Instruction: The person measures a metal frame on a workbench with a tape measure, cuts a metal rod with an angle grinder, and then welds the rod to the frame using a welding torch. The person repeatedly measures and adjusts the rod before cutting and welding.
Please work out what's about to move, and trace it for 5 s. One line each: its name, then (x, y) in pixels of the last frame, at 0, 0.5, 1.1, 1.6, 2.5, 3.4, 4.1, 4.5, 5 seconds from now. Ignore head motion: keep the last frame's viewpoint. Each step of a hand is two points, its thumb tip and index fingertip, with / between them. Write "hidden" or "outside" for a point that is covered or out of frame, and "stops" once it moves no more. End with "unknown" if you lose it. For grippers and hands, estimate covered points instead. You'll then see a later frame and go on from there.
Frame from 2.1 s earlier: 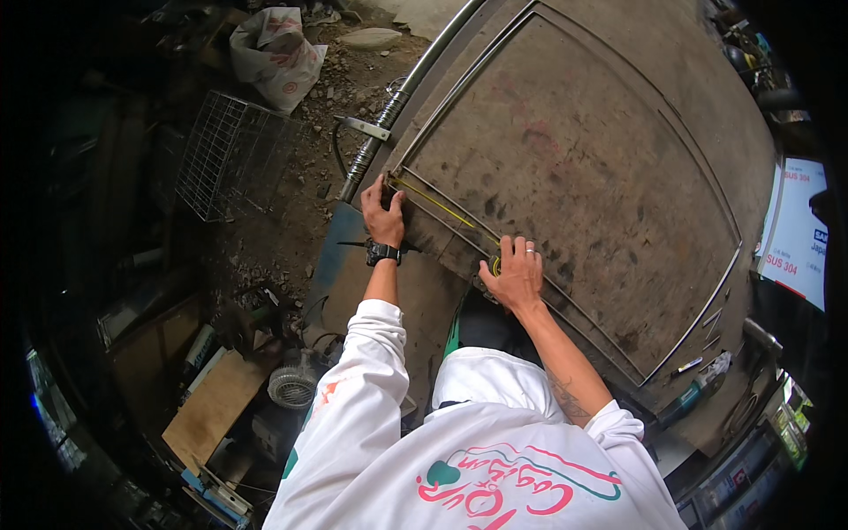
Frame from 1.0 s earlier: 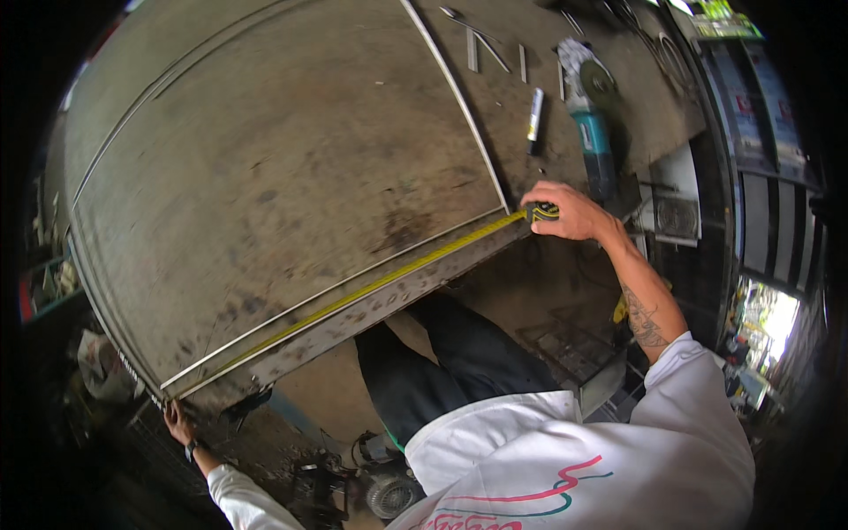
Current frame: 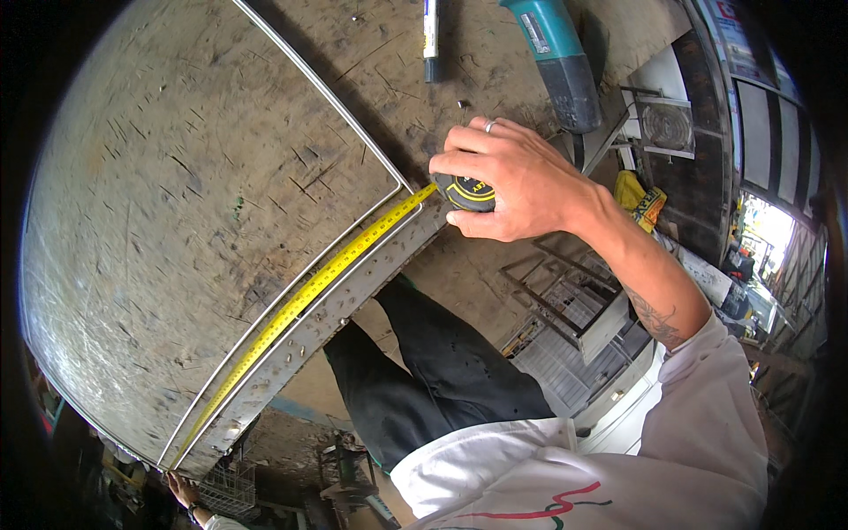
yellow and black tape measure: (466, 191) (464, 196) (458, 198) (460, 196) (466, 178) (406, 323) (213, 444) (198, 416) (193, 406)
left hand: (166, 464)/(162, 463) (164, 463)/(160, 463) (165, 465)/(163, 465) (166, 466)/(163, 466) (170, 460)/(166, 458) (187, 442)/(185, 441) (209, 439)/(213, 433) (171, 451)/(168, 440) (182, 438)/(169, 453)
right hand: (460, 215)/(443, 169) (463, 215)/(445, 172) (461, 216)/(441, 169) (459, 217)/(441, 168) (461, 205)/(457, 167) (373, 320)/(402, 293) (222, 476)/(196, 431) (211, 433)/(201, 385) (202, 426)/(192, 387)

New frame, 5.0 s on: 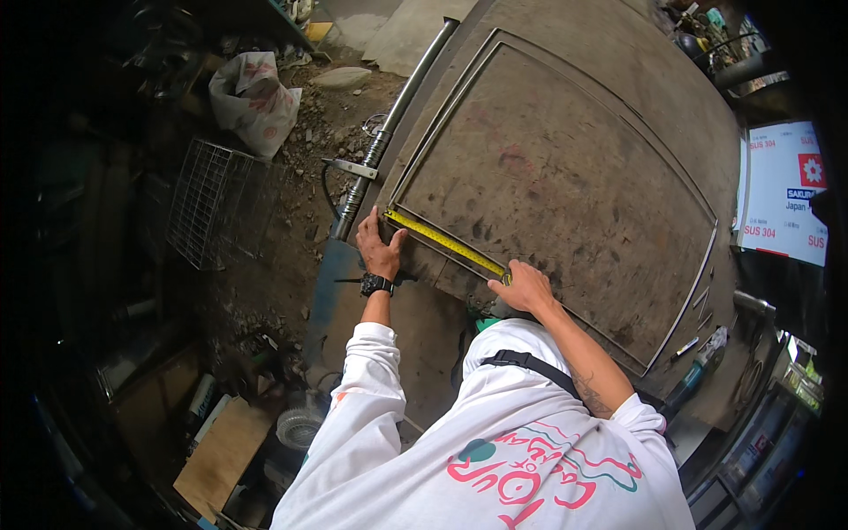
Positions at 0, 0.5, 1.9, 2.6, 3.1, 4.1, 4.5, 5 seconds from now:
yellow and black tape measure: (509, 277) (502, 282) (622, 374) (619, 375) (616, 377) (612, 375) (612, 371) (625, 385)
left hand: (404, 230)/(374, 207) (399, 231)/(378, 211) (347, 195)/(334, 190) (348, 193)/(336, 193) (343, 194)/(327, 195) (342, 194)/(324, 188) (353, 192)/(333, 188) (345, 203)/(333, 189)
right hand: (491, 284)/(512, 271) (486, 289)/(504, 274) (643, 376)/(652, 376) stops

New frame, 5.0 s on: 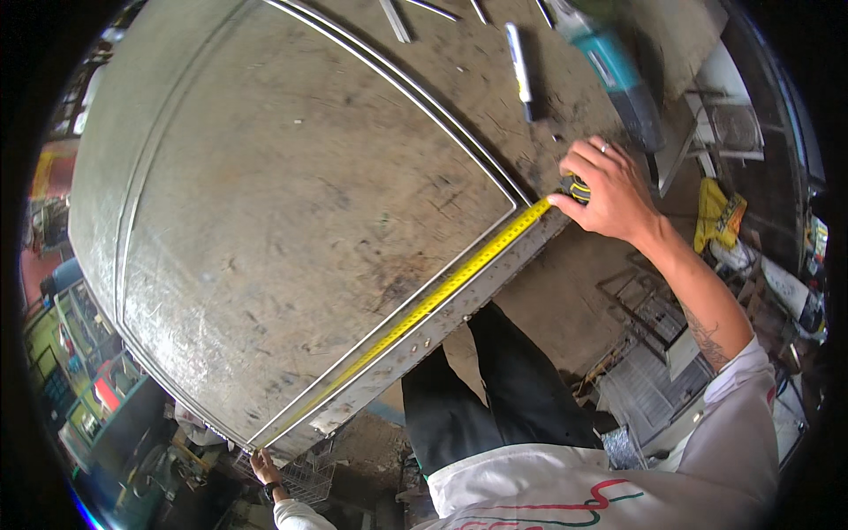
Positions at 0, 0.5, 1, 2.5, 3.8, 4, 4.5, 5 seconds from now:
yellow and black tape measure: (576, 191) (597, 233) (539, 337) (392, 301) (410, 336) (403, 325) (426, 301) (535, 154)
larger rectangular metal rod frame: (305, 205) (305, 205) (293, 210) (213, 170) (153, 164) (148, 170) (161, 151) (161, 151)
left hand: (260, 445)/(254, 443) (276, 433)/(264, 435) (290, 409)/(274, 408) (247, 307)/(244, 305) (194, 250)/(189, 243) (188, 255)/(186, 251) (170, 218)/(154, 207) (176, 310)/(162, 311)
right hand: (558, 199)/(574, 175) (586, 216)/(595, 193) (547, 297)/(547, 271) (414, 300)/(416, 287) (431, 332)/(439, 316) (424, 326)/(433, 309) (435, 310)/(450, 293) (529, 151)/(541, 145)

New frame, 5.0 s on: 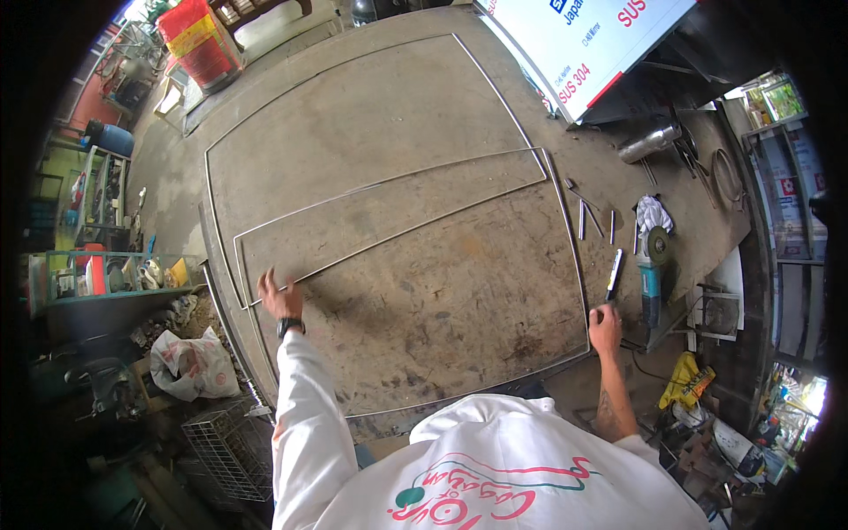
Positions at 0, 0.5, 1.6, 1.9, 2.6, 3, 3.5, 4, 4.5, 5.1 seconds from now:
yellow and black tape measure: (600, 315) (607, 321) (607, 321) (607, 321) (607, 321) (607, 321) (607, 321) (607, 321) (584, 329) (469, 421)
smaller rectangular metal rod frame: (417, 289) (410, 292) (383, 227) (405, 249) (406, 270) (412, 273) (412, 269) (402, 264) stops
left hand: (288, 276)/(271, 267) (261, 340)/(256, 343) (141, 353)/(163, 310) (260, 393)/(263, 385) (286, 407)/(277, 396) (295, 404)/(284, 397) (365, 408)/(359, 392) (410, 412)/(401, 401) (483, 401)/(478, 390) (458, 401)/(466, 395)
right hand: (593, 310)/(598, 309) (564, 255)/(577, 254) (663, 120)/(621, 111) (606, 254)/(598, 246) (593, 312)/(593, 306) (586, 326)/(589, 315) (568, 339)/(567, 335) (563, 348)/(560, 341) (575, 333)/(573, 311) (471, 427)/(458, 393)

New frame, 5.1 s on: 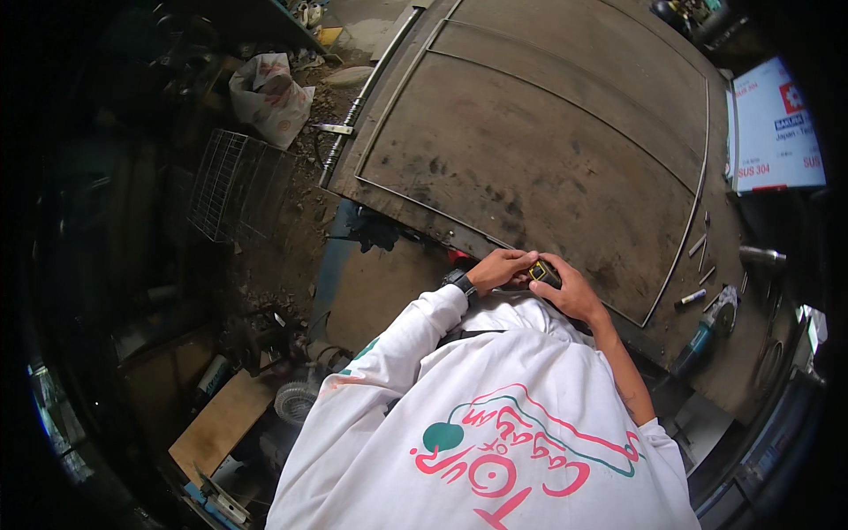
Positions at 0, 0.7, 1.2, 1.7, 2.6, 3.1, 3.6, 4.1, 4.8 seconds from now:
yellow and black tape measure: (543, 273) (487, 211) (426, 198) (427, 211) (622, 312) (658, 342) (654, 340) (661, 342) (674, 333)
left hand: (535, 259)/(537, 266) (360, 179)/(366, 178) (371, 187)/(359, 175) (370, 188)/(361, 179) (336, 175)/(331, 171) (318, 164)/(313, 159) stops
right hand: (533, 284)/(542, 252) (479, 225)/(500, 217) (430, 213)/(447, 192) (426, 227)/(447, 207) (608, 317)/(614, 306) (653, 343)/(660, 331) (651, 339)/(657, 332) (653, 345)/(670, 324) (662, 337)/(669, 328)

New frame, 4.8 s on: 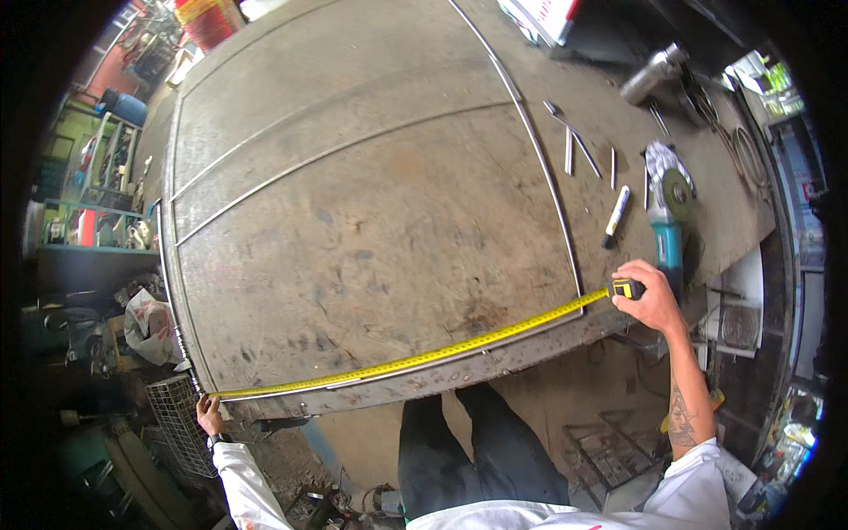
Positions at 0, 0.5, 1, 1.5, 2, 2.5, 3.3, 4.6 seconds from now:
yellow and black tape measure: (627, 289) (554, 109) (470, 13) (544, 63) (540, 93) (539, 100) (513, 108) (589, 249)
left hand: (214, 394)/(203, 388) (181, 292)/(170, 290) (181, 221)/(176, 221) (160, 270)/(160, 268) (161, 255)/(161, 253) (164, 249)/(163, 247) (161, 228)/(160, 225) (230, 415)/(226, 411)
right hand: (618, 299)/(619, 277) (610, 149)/(603, 131) (585, 68)/(579, 58) (522, 63)/(524, 52) (518, 68)/(523, 56) (519, 70)/(522, 56) (509, 68)/(520, 59) (641, 268)/(639, 247)

